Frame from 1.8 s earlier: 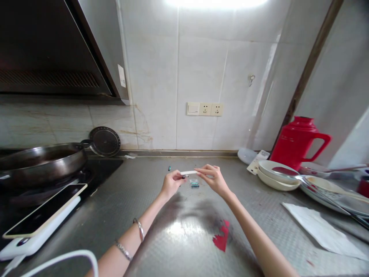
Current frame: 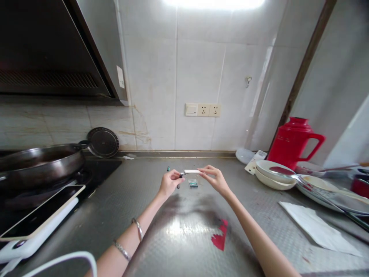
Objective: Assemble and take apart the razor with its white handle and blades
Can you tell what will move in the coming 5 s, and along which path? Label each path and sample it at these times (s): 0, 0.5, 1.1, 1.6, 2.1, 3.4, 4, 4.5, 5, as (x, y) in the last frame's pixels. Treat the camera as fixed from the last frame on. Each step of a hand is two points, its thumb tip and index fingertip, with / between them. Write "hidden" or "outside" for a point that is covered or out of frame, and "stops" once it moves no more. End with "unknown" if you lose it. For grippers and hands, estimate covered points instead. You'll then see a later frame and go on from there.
white toothbrush: (198, 172) (197, 171) (198, 172) (198, 174) (201, 163) (189, 186) (190, 187) (191, 185) (191, 183)
right hand: (200, 173)/(197, 170) (200, 174)/(196, 170) (200, 174)/(196, 171) (200, 175)/(196, 172) (202, 169)/(200, 162) (188, 188)/(189, 178) (189, 189)/(191, 179) stops

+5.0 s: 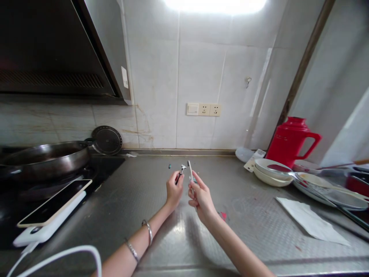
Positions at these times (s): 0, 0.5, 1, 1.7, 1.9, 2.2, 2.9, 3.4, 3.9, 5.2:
white toothbrush: (192, 178) (189, 181) (187, 185) (190, 181) (188, 184) (189, 180) (197, 170) (200, 169) (196, 175) (193, 171)
right hand: (190, 183)/(193, 173) (188, 186)/(192, 175) (186, 189)/(189, 178) (187, 186)/(192, 176) (187, 189)/(190, 178) (189, 184)/(191, 175) (198, 177)/(197, 168) (201, 174)/(199, 166) (195, 179)/(193, 172) (200, 177)/(194, 169)

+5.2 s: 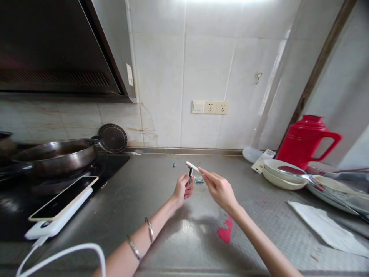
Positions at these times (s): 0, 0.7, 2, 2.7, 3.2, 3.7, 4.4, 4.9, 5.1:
black and silver razor handle: (190, 175) (183, 170) (188, 176) (189, 176) (188, 175) (186, 172) stops
white toothbrush: (199, 171) (206, 171) (199, 171) (199, 170) (199, 169) (199, 170) (204, 171) (207, 169) (210, 164)
left hand: (190, 172)/(191, 180) (183, 168)/(185, 175) (190, 173)/(191, 179) (190, 171)/(191, 178) (189, 170)/(191, 178) (186, 168)/(188, 176) (185, 168)/(187, 177) (183, 169)/(186, 176) (189, 172)/(188, 175)
right hand: (206, 178)/(200, 169) (213, 179)/(207, 169) (208, 179)/(200, 170) (208, 178)/(201, 169) (208, 177)/(200, 168) (208, 177)/(201, 168) (211, 179)/(204, 171) (213, 176)/(208, 169) (214, 169)/(208, 164)

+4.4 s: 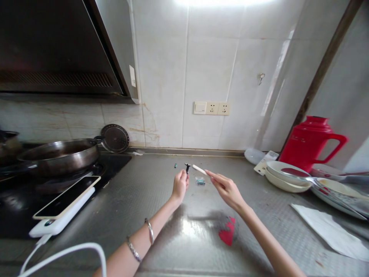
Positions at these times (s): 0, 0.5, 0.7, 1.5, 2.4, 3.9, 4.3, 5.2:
white toothbrush: (205, 172) (209, 170) (212, 165) (203, 168) (207, 168) (201, 170) (203, 169) (204, 170)
left hand: (187, 169)/(188, 178) (185, 169)/(188, 176) (191, 173)/(190, 175) (187, 175)/(189, 177) (191, 176)/(191, 178) stops
right hand: (213, 180)/(206, 172) (215, 177)/(210, 170) (216, 170)/(210, 165) (209, 173)/(203, 168) (213, 172)/(207, 168) (208, 174)/(202, 169) stops

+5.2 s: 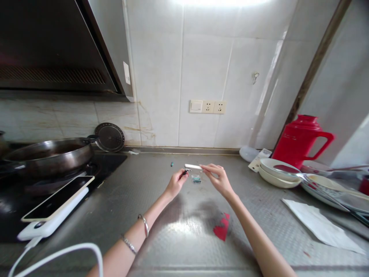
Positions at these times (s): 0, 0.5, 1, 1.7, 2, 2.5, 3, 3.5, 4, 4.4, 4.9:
white toothbrush: (199, 168) (201, 168) (198, 168) (202, 168) (196, 166) (195, 167) (193, 168) (194, 168) (199, 169) (189, 186) (189, 185)
right hand: (205, 170)/(199, 167) (206, 170)/(200, 168) (204, 171)/(199, 168) (207, 170)/(202, 168) (202, 170)/(197, 165) (202, 170)/(196, 166) (200, 171)/(195, 167) (202, 170)/(196, 167) (201, 172)/(198, 172) (190, 188)/(189, 192) (190, 187)/(190, 191)

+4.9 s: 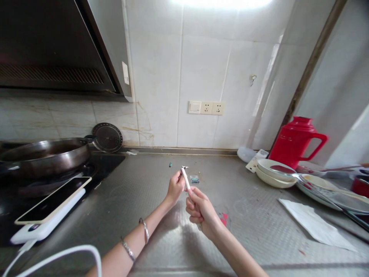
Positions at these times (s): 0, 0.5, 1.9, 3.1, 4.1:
white toothbrush: (188, 185) (192, 179) (192, 190) stops
right hand: (189, 188)/(189, 192) (192, 184)/(192, 187) (192, 186)/(192, 187) (197, 179)/(195, 180) (196, 174)/(195, 177)

